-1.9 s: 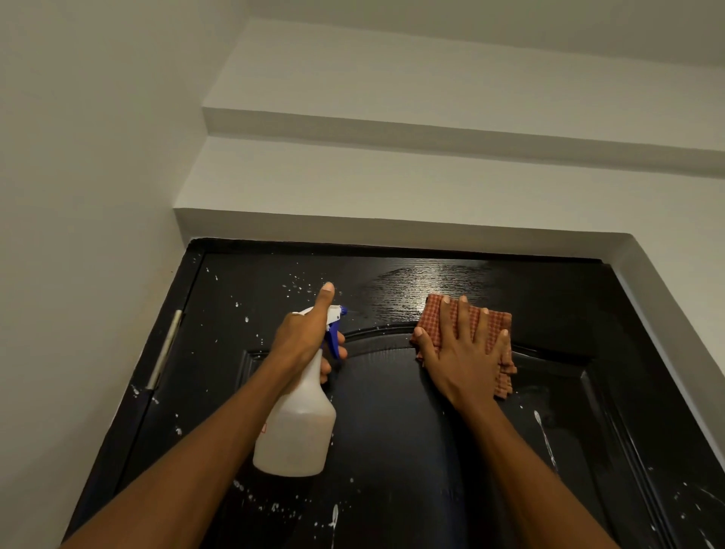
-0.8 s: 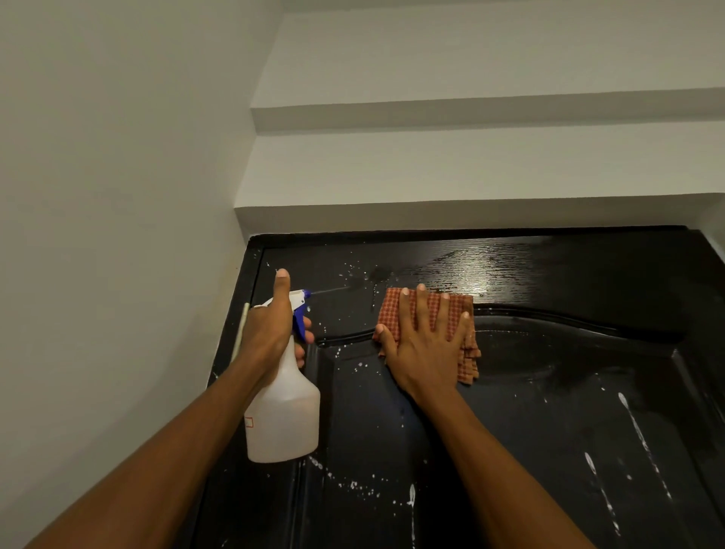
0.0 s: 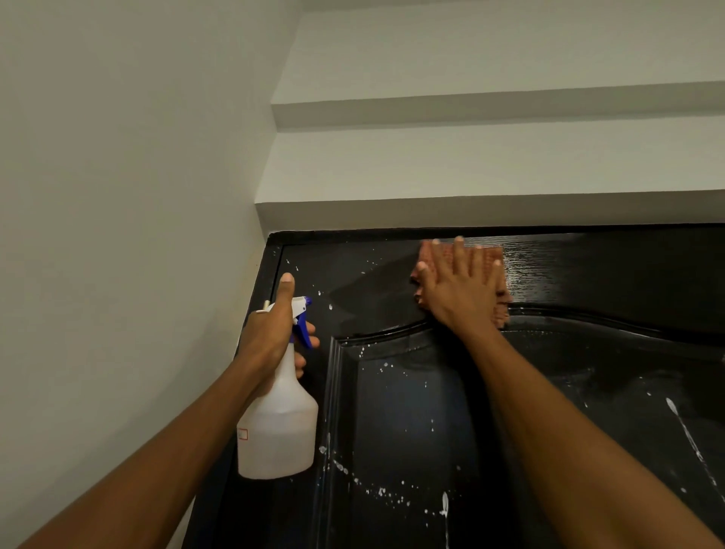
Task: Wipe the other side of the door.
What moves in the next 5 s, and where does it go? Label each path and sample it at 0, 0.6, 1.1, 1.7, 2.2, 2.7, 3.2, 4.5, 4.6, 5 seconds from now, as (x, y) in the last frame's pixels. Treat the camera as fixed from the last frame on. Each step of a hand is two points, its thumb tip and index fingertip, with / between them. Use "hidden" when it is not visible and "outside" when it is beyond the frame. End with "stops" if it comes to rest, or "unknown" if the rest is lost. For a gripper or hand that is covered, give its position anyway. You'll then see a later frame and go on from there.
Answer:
translucent spray bottle with blue trigger: (279, 408) (313, 401) (353, 388) (335, 392) (223, 431) (208, 390) (208, 375) (227, 404) (226, 411) (218, 428)
red checkered cloth: (461, 280) (405, 306) (499, 262) (572, 274) (327, 342) (357, 262) (319, 261) (356, 262) (399, 265) (328, 290)
left hand: (288, 277)/(305, 317) (324, 266)/(341, 319) (374, 251)/(386, 300) (342, 259)/(353, 301) (249, 276)/(263, 327) (231, 253)/(251, 295) (242, 239)/(257, 289) (264, 267)/(280, 313) (264, 272)/(278, 319) (241, 284)/(258, 327)
right hand: (424, 265)/(439, 239) (370, 322)/(362, 288) (453, 257)/(459, 232) (521, 251)/(546, 232) (289, 369)/(276, 334) (311, 261)/(330, 232) (283, 261)/(297, 234) (334, 259)/(343, 236) (370, 256)/(386, 232) (294, 302)/(297, 270)

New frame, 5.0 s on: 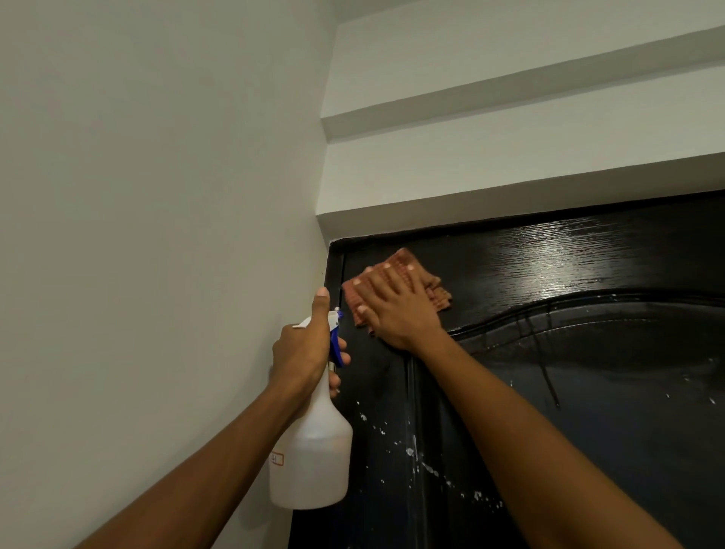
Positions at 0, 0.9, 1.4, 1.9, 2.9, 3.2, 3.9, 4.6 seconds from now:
translucent spray bottle with blue trigger: (313, 430) (283, 529) outside outside outside outside (358, 495) (324, 548)
red checkered cloth: (395, 291) (378, 388) (367, 393) (364, 409) (451, 358) (521, 369) (489, 400) (506, 374)
left hand: (319, 293)/(337, 333) (291, 353)/(314, 405) (293, 374)/(318, 419) (284, 365)/(308, 410) (312, 393)/(337, 450) (348, 385)/(372, 439) (349, 343)/(375, 388) (332, 371)/(355, 416)
right hand: (364, 306)/(363, 274) (335, 428)/(331, 380) (321, 430)/(321, 385) (297, 430)/(311, 371) (413, 367)/(419, 326) (486, 363)/(491, 327) (443, 394)/(458, 352) (470, 357)/(492, 327)

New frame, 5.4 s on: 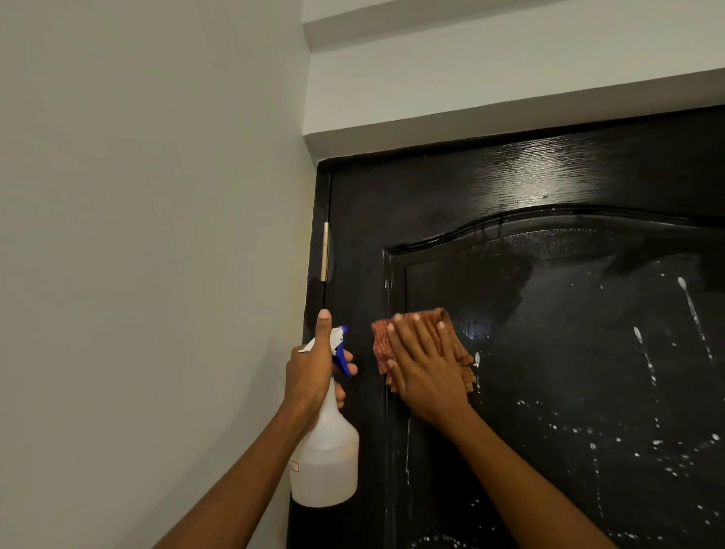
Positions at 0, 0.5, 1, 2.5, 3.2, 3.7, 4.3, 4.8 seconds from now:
translucent spray bottle with blue trigger: (326, 434) (297, 503) (286, 543) outside (387, 479) (474, 394) (477, 398) (390, 448)
red checkered cloth: (423, 351) (371, 346) (375, 336) (351, 511) (599, 364) (669, 405) (592, 394) (522, 330)
left hand: (323, 316)/(346, 355) (293, 372)/(317, 417) (283, 395)/(309, 434) (272, 421)/(297, 465) (384, 349)/(406, 393) (475, 270)/(496, 327) (490, 276)/(502, 334) (406, 320)/(417, 363)
right hand: (393, 364)/(398, 325) (340, 380)/(334, 342) (345, 349)/(340, 314) (341, 543)/(315, 512) (560, 360)/(593, 326) (625, 412)/(640, 369) (554, 399)/(569, 354) (488, 334)/(495, 296)

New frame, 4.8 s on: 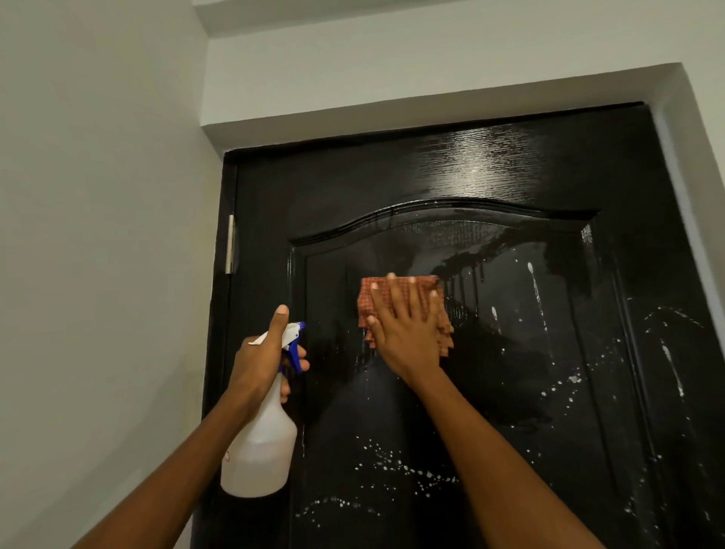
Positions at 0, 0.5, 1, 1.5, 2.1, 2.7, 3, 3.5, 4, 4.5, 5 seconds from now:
translucent spray bottle with blue trigger: (263, 427) (302, 415) (296, 394) (317, 374) (308, 371) (336, 397) (383, 410) (410, 419) (401, 408) (442, 406) (507, 425)
red checkered cloth: (403, 314) (428, 285) (459, 248) (460, 231) (391, 240) (414, 250) (478, 280) (507, 371) (490, 278) (590, 294) (645, 367)
left hand: (281, 311)/(300, 349) (326, 303)/(342, 345) (304, 282)/(327, 323) (325, 262)/(346, 305) (313, 260)/(337, 302) (328, 296)/(358, 334) (361, 305)/(399, 342) (396, 307)/(430, 350) (387, 297)/(419, 338) (434, 290)/(466, 335) (498, 305)/(529, 352)
right hand: (374, 318)/(381, 283) (403, 296)/(409, 260) (422, 239)/(447, 212) (433, 230)/(446, 201) (373, 248)/(371, 226) (385, 272)/(386, 239) (447, 293)/(448, 258) (491, 398)/(475, 360) (452, 281)/(465, 246) (558, 295)/(567, 258) (607, 363)/(629, 327)

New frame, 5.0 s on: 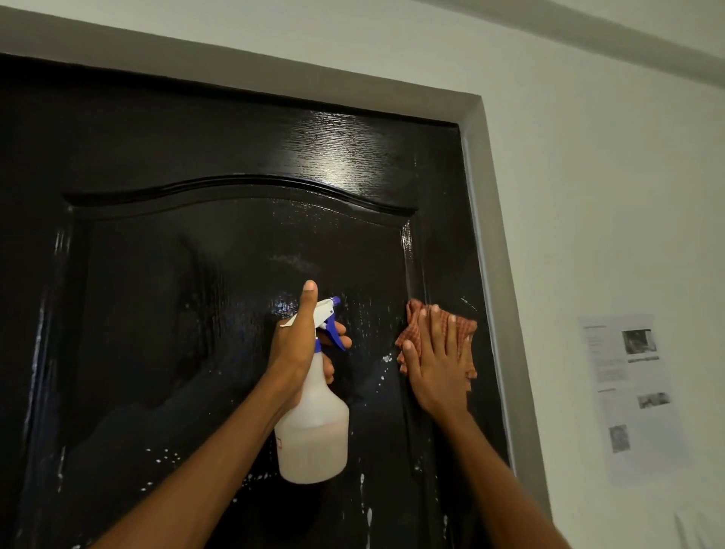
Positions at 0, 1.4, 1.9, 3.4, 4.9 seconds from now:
translucent spray bottle with blue trigger: (313, 409) (313, 470) (307, 501) outside outside
red checkered cloth: (437, 343) (418, 323) (427, 396) (390, 459) (149, 446)
left hand: (313, 285)/(343, 334) (318, 338)/(348, 384) (313, 357)/(343, 404) (197, 418)/(239, 469) outside
right hand: (411, 342)/(429, 310) (393, 316)/(411, 288) (402, 379)/(424, 348) (362, 446)/(392, 414) (96, 507)/(94, 452)

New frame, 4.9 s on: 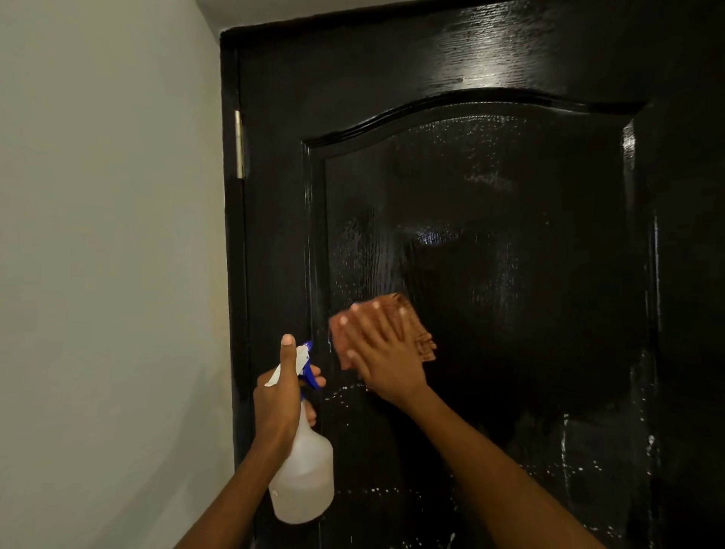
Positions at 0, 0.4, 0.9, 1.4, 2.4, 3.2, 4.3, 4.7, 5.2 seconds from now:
translucent spray bottle with blue trigger: (301, 451) (286, 449) (253, 464) (247, 455) (227, 429) (200, 538) outside outside outside
red checkered cloth: (381, 333) (426, 333) (346, 373) (355, 332) (357, 211) (309, 428) (335, 422) (362, 537) (342, 448)
left hand: (288, 343)/(316, 372) (274, 340)/(300, 365) (238, 354)/(270, 379) (234, 341)/(266, 372) (215, 317)/(248, 346) (184, 420)/(222, 447) (201, 504)/(228, 519) (240, 507)/(260, 520) (246, 499)/(267, 515)
right hand: (354, 366)/(349, 331) (402, 335)/(407, 296) (322, 395)/(317, 357) (331, 342)/(322, 310) (328, 221)/(340, 186) (291, 447)/(274, 412) (314, 440)/(315, 401) outside/(328, 540) (321, 482)/(326, 432)

